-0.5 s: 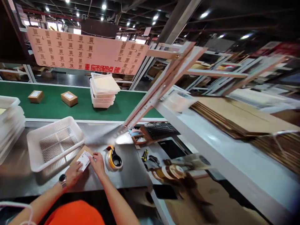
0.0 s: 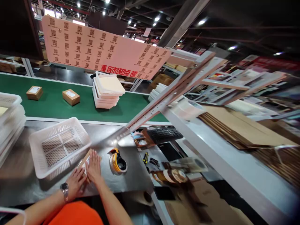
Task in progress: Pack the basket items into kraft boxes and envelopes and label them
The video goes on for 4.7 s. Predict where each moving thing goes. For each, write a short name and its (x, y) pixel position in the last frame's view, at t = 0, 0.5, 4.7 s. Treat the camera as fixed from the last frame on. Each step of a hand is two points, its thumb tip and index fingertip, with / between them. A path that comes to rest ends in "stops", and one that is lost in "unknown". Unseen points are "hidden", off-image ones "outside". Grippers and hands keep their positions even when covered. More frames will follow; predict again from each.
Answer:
small sealed kraft box: (87, 165) (88, 165) (77, 99)
white shipping label: (87, 162) (88, 161) (77, 96)
left hand: (81, 191)/(88, 177) (63, 166)/(62, 165) (39, 153)/(44, 146)
right hand: (87, 162)/(89, 153) (84, 181)/(81, 167) (104, 170)/(106, 167)

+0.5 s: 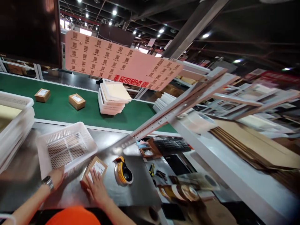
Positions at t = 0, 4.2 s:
small sealed kraft box: (94, 173) (86, 104)
white shipping label: (97, 170) (86, 102)
left hand: (68, 172)/(66, 171) (46, 157)/(50, 149)
right hand: (88, 190)/(86, 175) (111, 180)/(112, 176)

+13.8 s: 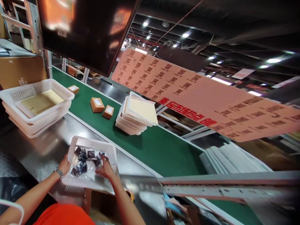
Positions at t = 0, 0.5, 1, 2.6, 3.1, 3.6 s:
folding kraft box: (101, 204) (101, 204) (101, 204) (104, 204) (99, 201) (95, 194)
bagged black parts: (86, 162) (85, 164) (86, 163) (104, 190) (100, 201) (98, 197)
right hand: (96, 172)/(100, 155) (90, 176)/(90, 159) (101, 168)/(99, 161) (116, 202)/(111, 210) (110, 215)/(109, 201) outside/(91, 212)

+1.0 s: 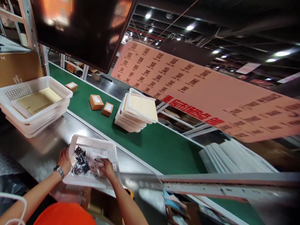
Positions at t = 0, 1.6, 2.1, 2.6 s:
folding kraft box: (101, 204) (104, 202) (99, 200) (95, 192)
bagged black parts: (85, 162) (104, 189) (100, 199) (98, 195)
left hand: (69, 162)/(69, 148) (95, 186)/(100, 185) (92, 205)/(92, 205) (83, 202)/(95, 193)
right hand: (100, 166)/(98, 160) (115, 200)/(111, 208) (109, 215)/(109, 200) (91, 223)/(91, 209)

